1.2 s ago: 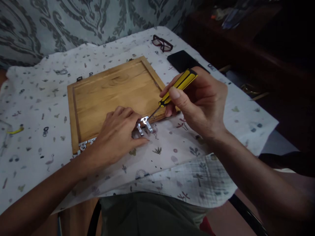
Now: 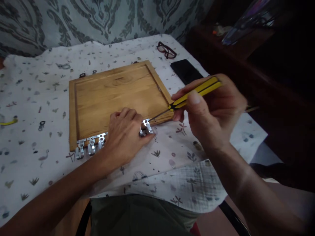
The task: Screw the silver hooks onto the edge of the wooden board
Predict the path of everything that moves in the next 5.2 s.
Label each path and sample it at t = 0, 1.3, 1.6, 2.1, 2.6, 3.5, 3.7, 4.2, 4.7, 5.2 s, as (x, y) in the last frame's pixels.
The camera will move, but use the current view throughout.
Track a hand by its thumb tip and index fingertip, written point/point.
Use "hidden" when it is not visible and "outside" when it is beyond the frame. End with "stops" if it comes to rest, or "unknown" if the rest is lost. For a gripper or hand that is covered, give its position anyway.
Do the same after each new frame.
yellow and black screwdriver: (190, 98) (186, 112) stops
right hand: (187, 91)/(186, 93) (149, 150)/(153, 144) (152, 151)/(155, 143) (169, 135)/(164, 133) (161, 135)/(162, 138) (142, 122)/(147, 121) (145, 123)/(150, 122) (145, 125)/(149, 123) (148, 124)/(150, 113) (147, 124)/(148, 114)

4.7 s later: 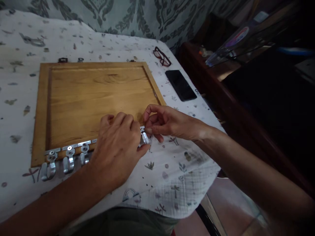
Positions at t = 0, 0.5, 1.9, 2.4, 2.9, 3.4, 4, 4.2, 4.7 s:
right hand: (144, 134)/(146, 121) (143, 134)/(144, 121) (153, 136)/(145, 131) (151, 139)/(143, 132) (145, 142)/(142, 135) (144, 140)/(144, 136) (143, 139)/(150, 147) (141, 139)/(149, 148) (148, 129)/(148, 136)

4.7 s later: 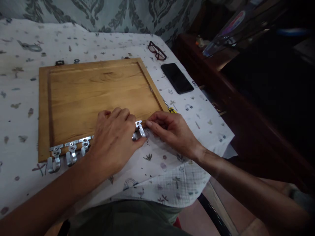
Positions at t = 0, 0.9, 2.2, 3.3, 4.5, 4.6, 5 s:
yellow and black screwdriver: (173, 111) (173, 111) (173, 111) (178, 114) (178, 133) stops
right hand: (143, 122)/(145, 130) (151, 130)/(139, 121) (149, 130)/(138, 121) (180, 119)/(178, 109) (184, 142)/(175, 129) (184, 143)/(175, 130) (178, 143)/(175, 126)

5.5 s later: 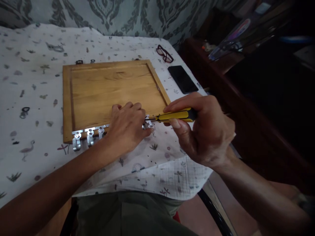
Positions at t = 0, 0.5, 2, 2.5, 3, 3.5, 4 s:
yellow and black screwdriver: (172, 116) (172, 107) (178, 93) (172, 88) (167, 84) (173, 83) (176, 88)
right hand: (165, 119)/(166, 118) (166, 110)/(166, 107) (179, 82)/(183, 86) (173, 77)/(170, 82) (170, 76)/(161, 71) (179, 77)/(170, 72) (183, 81)/(178, 86)

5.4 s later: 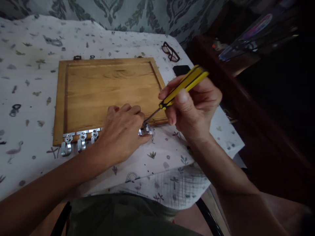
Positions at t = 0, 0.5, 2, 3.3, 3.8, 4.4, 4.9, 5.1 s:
yellow and black screwdriver: (179, 91) (181, 87) (179, 87) (183, 88) (181, 88) (181, 89) (175, 92) (170, 90)
right hand: (179, 88)/(171, 86) (182, 79)/(172, 82) (184, 77)/(173, 81) (189, 80)/(177, 79) (184, 76)/(171, 84) (183, 77)/(174, 87) (176, 89)/(164, 82) (166, 90)/(158, 97)

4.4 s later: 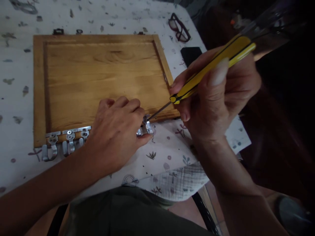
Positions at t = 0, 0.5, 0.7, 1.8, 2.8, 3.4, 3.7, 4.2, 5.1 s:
yellow and black screwdriver: (203, 77) (194, 82) (188, 80) (185, 88) (199, 82) (189, 91) (191, 94) hidden (203, 98)
small screw: (146, 120) (141, 123) (138, 124) (141, 126) (144, 120) (142, 123) (143, 123) (143, 124) (142, 127)

